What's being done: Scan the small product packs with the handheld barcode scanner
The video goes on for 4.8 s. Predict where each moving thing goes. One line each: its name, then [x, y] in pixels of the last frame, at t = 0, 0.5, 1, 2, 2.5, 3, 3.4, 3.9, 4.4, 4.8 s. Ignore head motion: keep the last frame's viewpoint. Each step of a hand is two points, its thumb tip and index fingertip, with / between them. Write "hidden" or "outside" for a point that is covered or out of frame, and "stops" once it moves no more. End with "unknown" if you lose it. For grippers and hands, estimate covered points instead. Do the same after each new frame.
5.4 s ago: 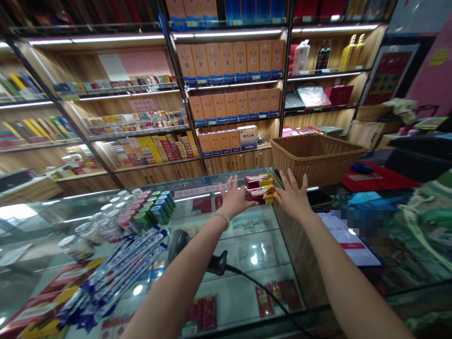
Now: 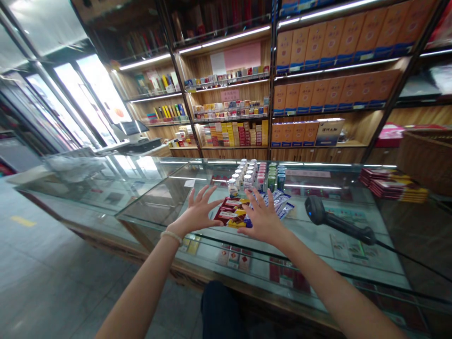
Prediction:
red and yellow snack pack: [232, 220] [230, 219] [228, 216] [247, 195] [277, 186] [308, 176] [315, 170] [319, 173] [323, 177] [324, 178]
left hand: [222, 224]/[224, 202] [221, 227]/[223, 206] [216, 228]/[218, 207] [232, 205]/[230, 184] [261, 195]/[257, 176] [288, 188]/[285, 168] [296, 182]/[293, 163] [298, 184]/[297, 162] [309, 191]/[313, 167] [310, 186]/[311, 169]
right hand: [236, 231]/[242, 206] [236, 231]/[243, 210] [233, 230]/[241, 209] [253, 206]/[258, 188] [282, 198]/[287, 179] [312, 189]/[317, 169] [322, 182]/[326, 164] [324, 184]/[328, 167] [325, 188]/[328, 170] [323, 190]/[327, 168]

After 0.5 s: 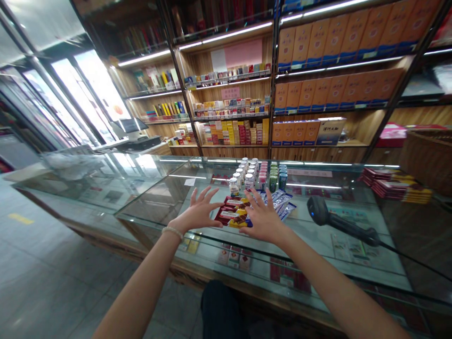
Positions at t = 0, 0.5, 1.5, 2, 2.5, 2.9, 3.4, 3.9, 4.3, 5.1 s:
red and yellow snack pack: [232, 218] [229, 216] [249, 194] [279, 185] [311, 176] [319, 170] [323, 172] [328, 176] [329, 177] [330, 186]
left hand: [222, 227]/[224, 205] [217, 227]/[219, 207] [233, 205]/[231, 183] [262, 195]/[258, 175] [291, 188]/[287, 167] [298, 181]/[296, 162] [301, 184]/[300, 161] [312, 190]/[317, 166] [313, 186]/[315, 168] [323, 194]/[323, 172]
right hand: [237, 231]/[244, 210] [235, 230]/[242, 209] [255, 206]/[260, 188] [285, 197]/[289, 178] [315, 188]/[320, 169] [325, 182]/[330, 163] [327, 183]/[332, 166] [328, 188]/[332, 170] [326, 189]/[331, 167] [325, 192]/[325, 171]

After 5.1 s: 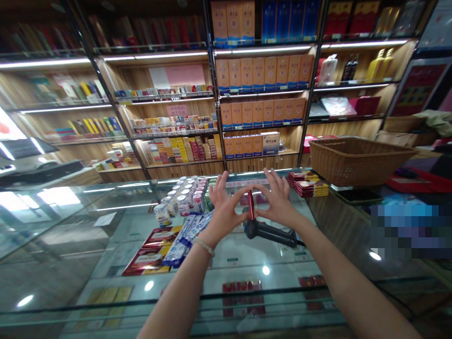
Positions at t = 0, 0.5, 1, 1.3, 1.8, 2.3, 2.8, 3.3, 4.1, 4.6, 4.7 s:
black handheld barcode scanner: [269, 234] [269, 234] [269, 234] [269, 234] [269, 234] [269, 234] [259, 225] [265, 215] [266, 216] [262, 217] [260, 220]
red and yellow snack pack: [251, 204] [247, 197] [249, 194] [248, 196] [243, 194] [243, 193] [238, 191] stops
left hand: [252, 212]/[248, 190] [249, 211]/[239, 185] [242, 209]/[235, 179] [240, 208]/[237, 186] [237, 205]/[233, 186] [235, 205]/[232, 186] [231, 203]/[226, 185] stops
right hand: [255, 208]/[251, 187] [256, 205]/[256, 184] [260, 200]/[261, 183] [256, 203]/[258, 185] [254, 219]/[257, 190] [254, 240]/[258, 209] [265, 229]/[262, 220] [271, 225]/[267, 214] [273, 227]/[267, 209] [270, 227]/[266, 216] [268, 228]/[265, 219]

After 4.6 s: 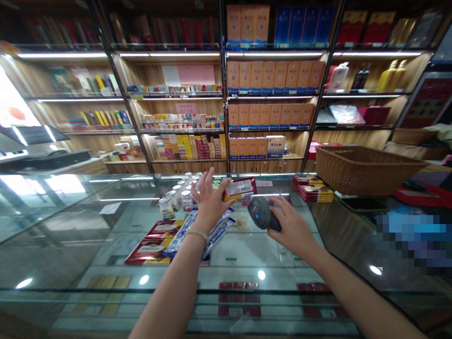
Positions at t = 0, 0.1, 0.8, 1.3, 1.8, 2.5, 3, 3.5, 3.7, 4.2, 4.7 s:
black handheld barcode scanner: [266, 217] [264, 220] [262, 228] [268, 233] stops
red and yellow snack pack: [241, 189] [241, 189] [241, 189] [242, 189] [249, 195] [251, 192] [249, 194] [252, 198] [249, 197] [248, 192] [251, 192]
left hand: [234, 200]/[229, 182] [234, 200]/[229, 182] [234, 200]/[229, 182] [235, 202]/[231, 182] [241, 207]/[239, 185] [242, 203]/[238, 179] [250, 201]/[246, 194] [255, 202]/[249, 204] [249, 200]/[247, 205] [239, 191]/[238, 201] [239, 190]/[237, 189]
right hand: [272, 227]/[268, 216] [270, 228]/[268, 220] [260, 241]/[261, 220] [261, 199]/[262, 177] [261, 206]/[262, 182] [261, 204]/[263, 183] [254, 205]/[257, 185] [250, 206]/[249, 188] [248, 207]/[247, 188] [257, 203]/[265, 179] [264, 199]/[268, 182]

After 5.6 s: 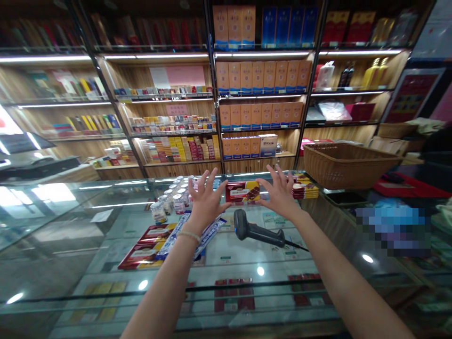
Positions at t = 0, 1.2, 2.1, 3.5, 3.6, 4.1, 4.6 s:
red and yellow snack pack: [242, 192] [290, 176] [305, 173] [303, 177] [303, 177] [303, 177] [303, 184]
left hand: [229, 204]/[229, 184] [279, 187]/[272, 177] [296, 183]/[288, 174] [298, 183]/[287, 183] [297, 184]/[287, 183] [298, 184]/[288, 183] [298, 184]/[288, 168]
right hand: [258, 199]/[257, 182] [304, 177]/[304, 175] [318, 178]/[317, 176] [317, 185]/[316, 184] [318, 184]/[316, 184] [316, 185]/[315, 182] [312, 186]/[311, 174]

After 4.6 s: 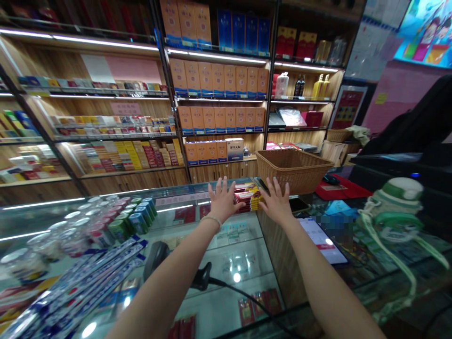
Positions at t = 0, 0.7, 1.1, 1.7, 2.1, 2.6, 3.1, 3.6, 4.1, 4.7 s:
left hand: [244, 201]/[235, 183] [236, 201]/[227, 179] [214, 200]/[206, 179] [169, 215]/[167, 193] [145, 232]/[144, 209] [81, 257]/[86, 234] [14, 288]/[29, 265] outside outside outside
right hand: [260, 202]/[259, 188] [254, 202]/[253, 186] [239, 201]/[237, 186] [204, 210]/[204, 192] [186, 225]/[188, 206] [138, 253]/[143, 228] [95, 281]/[111, 254] outside/[48, 299] outside outside

